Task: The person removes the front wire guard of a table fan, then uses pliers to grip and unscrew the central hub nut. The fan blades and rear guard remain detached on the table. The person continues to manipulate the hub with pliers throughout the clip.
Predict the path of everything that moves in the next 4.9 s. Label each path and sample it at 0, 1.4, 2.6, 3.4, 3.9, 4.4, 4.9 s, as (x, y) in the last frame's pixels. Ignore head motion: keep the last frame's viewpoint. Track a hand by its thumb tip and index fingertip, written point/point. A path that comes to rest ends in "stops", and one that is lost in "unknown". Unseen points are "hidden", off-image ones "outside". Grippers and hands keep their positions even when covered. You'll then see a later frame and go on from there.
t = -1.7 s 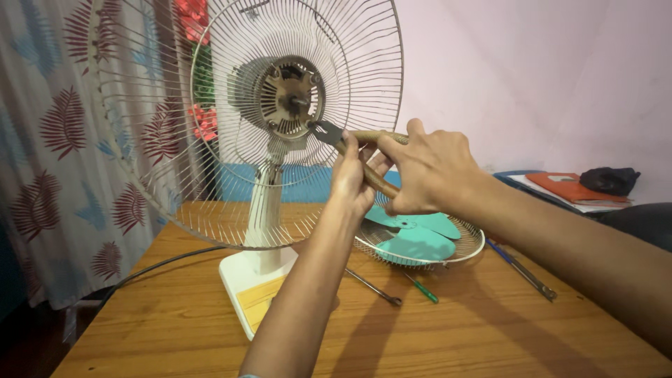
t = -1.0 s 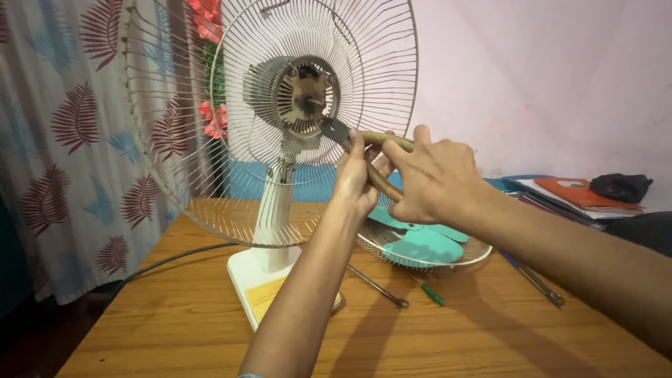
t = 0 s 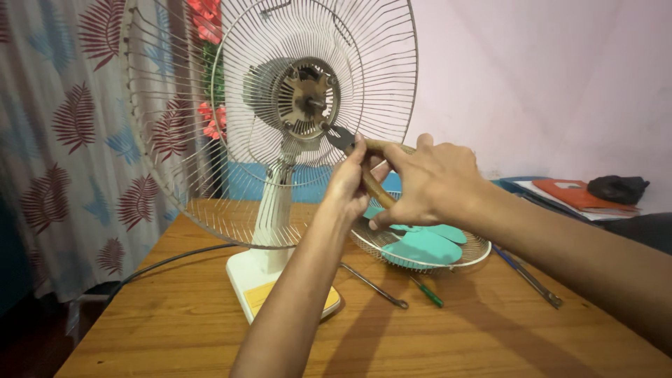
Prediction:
pliers with tan handles: (372, 158) (365, 147) (358, 146) (357, 133) (365, 136) (357, 151) (356, 145)
left hand: (358, 137)/(378, 146) (346, 135)/(369, 135) (353, 127)/(378, 142) (369, 111)/(393, 118) (378, 125)/(382, 131) (377, 136)/(390, 144) (364, 124)/(405, 136)
right hand: (376, 232)/(381, 148) (405, 201)/(387, 156) (368, 171)/(391, 129) (401, 153)/(394, 115) (397, 177)/(419, 128) (384, 192)/(401, 190) (392, 170)/(394, 154)

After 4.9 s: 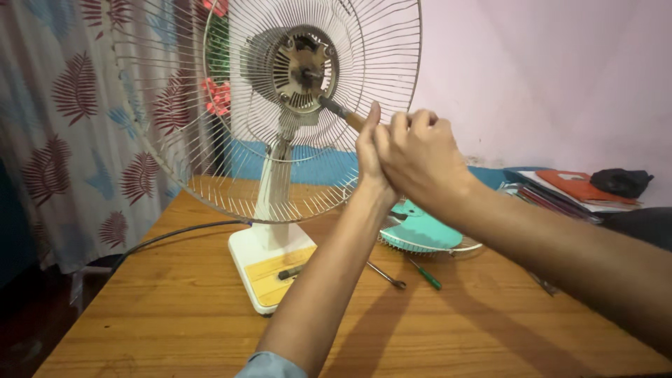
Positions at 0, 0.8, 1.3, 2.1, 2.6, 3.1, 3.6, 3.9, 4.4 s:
pliers with tan handles: (363, 125) (365, 113) (364, 120) (363, 135) (365, 150) (371, 145) (376, 139) (378, 137) (372, 132)
left hand: (372, 104)/(413, 117) (341, 88)/(375, 88) (373, 100)/(405, 112) (381, 127)/(391, 131) (378, 145)/(371, 156) (370, 160)/(355, 147) (376, 144)/(368, 134) (376, 138)/(371, 129) (374, 136)/(374, 130)
right hand: (398, 151)/(401, 134) (433, 127)/(389, 102) (410, 130)/(401, 108) (387, 185)/(399, 172) (386, 207)/(389, 193) (412, 156)/(417, 156) (409, 155)/(409, 154) (403, 152)/(405, 152) (394, 142)/(402, 131)

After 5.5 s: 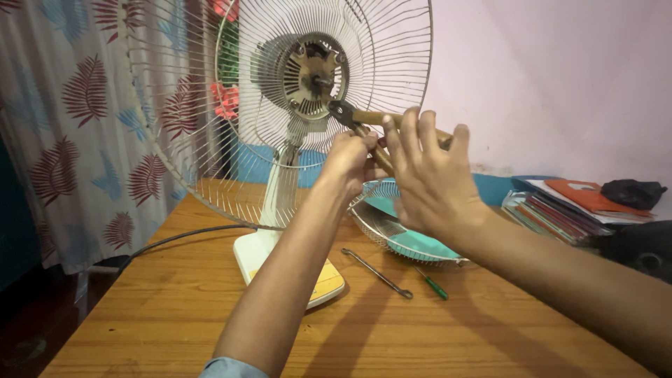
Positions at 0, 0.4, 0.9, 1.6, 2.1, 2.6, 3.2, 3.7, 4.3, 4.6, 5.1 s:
pliers with tan handles: (375, 128) (370, 124) (375, 132) (373, 126) (360, 145) (355, 154) (383, 191) (367, 156) (372, 146) (365, 142) (365, 134)
left hand: (373, 131)/(381, 133) (374, 129)/(384, 130) (336, 200)/(325, 178) (320, 220)/(331, 197) (319, 220)/(332, 200) (316, 219)/(330, 198) (334, 207)/(333, 197) (346, 132)/(355, 143) (344, 125)/(355, 136) (342, 124)/(353, 131) (337, 125)/(364, 123)
right hand: (400, 180)/(395, 114) (406, 146)/(396, 98) (408, 190)/(409, 115) (405, 183)/(413, 118) (365, 198)/(382, 168) (359, 179)/(339, 177) (392, 226)/(374, 188) (400, 169)/(361, 149) (404, 135)/(362, 142) (371, 187)/(398, 134) (402, 187)/(394, 120)

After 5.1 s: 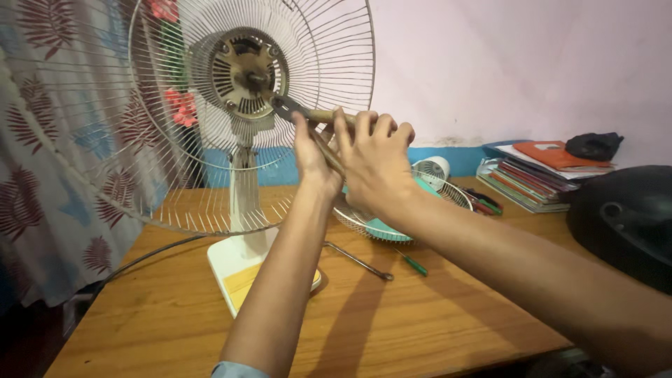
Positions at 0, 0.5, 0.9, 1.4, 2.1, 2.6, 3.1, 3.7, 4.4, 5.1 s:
pliers with tan handles: (320, 127) (322, 129) (319, 125) (312, 137) (307, 143) (330, 163) (325, 142) (317, 100) (316, 89) (320, 83)
left hand: (292, 120)/(322, 115) (305, 220)/(309, 185) (298, 209)/(310, 186) (299, 210)/(310, 188) (294, 211)/(306, 189) (292, 214)/(304, 190) (309, 201)/(307, 184) (307, 99)/(327, 113) (299, 90)/(327, 101) (304, 76)/(323, 74)
right hand: (362, 177)/(344, 109) (360, 181)/(344, 107) (355, 179)/(356, 110) (331, 195)/(344, 160) (336, 169)/(316, 170) (358, 219)/(331, 170) (370, 176)/(346, 157) (370, 92)/(339, 100) (370, 69)/(318, 81) (353, 76)/(359, 59)

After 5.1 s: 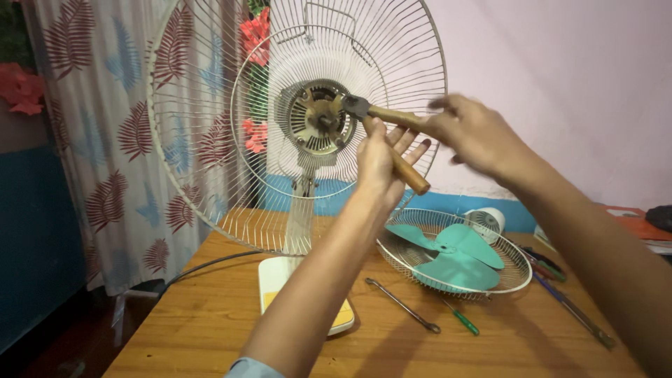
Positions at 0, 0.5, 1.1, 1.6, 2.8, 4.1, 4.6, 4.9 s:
pliers with tan handles: (390, 130) (386, 122) (385, 120) (400, 122) (356, 150) (384, 189) (380, 199) (373, 189)
left hand: (374, 123)/(390, 121) (379, 118)/(399, 122) (374, 136)/(392, 141) (334, 248)/(361, 228) (317, 245)/(346, 229) (335, 250)/(347, 221) (361, 210)/(364, 206) (362, 202)/(359, 200)
right hand: (425, 128)/(430, 112) (407, 172)/(404, 122) (410, 171)/(408, 134) (425, 154)/(422, 146) (391, 159)/(358, 161) (388, 235)/(383, 205) (397, 246)/(387, 215) (395, 237)/(379, 206)

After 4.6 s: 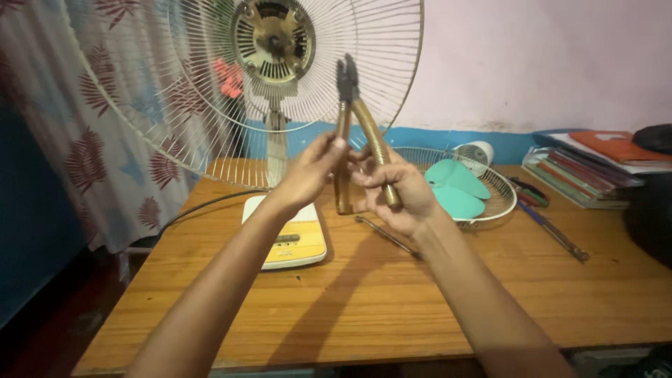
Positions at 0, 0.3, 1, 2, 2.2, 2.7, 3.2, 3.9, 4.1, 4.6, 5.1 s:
pliers with tan handles: (356, 131) (348, 120) (346, 88) (353, 74) (353, 70) (354, 65) (354, 60) (334, 55) (340, 61) (334, 53) (326, 34)
white table fan with wire guard: (273, 88) (273, 88) (273, 88) (273, 88) (273, 88) (273, 88) (273, 88) (291, 85) (289, 85) (290, 86) (293, 94)
left hand: (337, 144)/(343, 141) (337, 135)/(336, 134) (320, 97)/(320, 102) (340, 61)/(362, 72) (340, 60)/(360, 70) (345, 53)/(371, 65) (302, 63)/(322, 77) (307, 56)/(317, 71) (307, 53)/(318, 68) (303, 56)/(315, 71) (305, 59)/(317, 74)
right hand: (371, 180)/(362, 147) (368, 170)/(353, 138) (391, 125)/(361, 108) (382, 104)/(356, 89) (389, 92)/(356, 74) (389, 93)/(366, 79) (389, 98)/(366, 82) (374, 77)/(349, 74) (380, 78)/(353, 77) (377, 74)/(345, 72) (355, 54)/(329, 49)

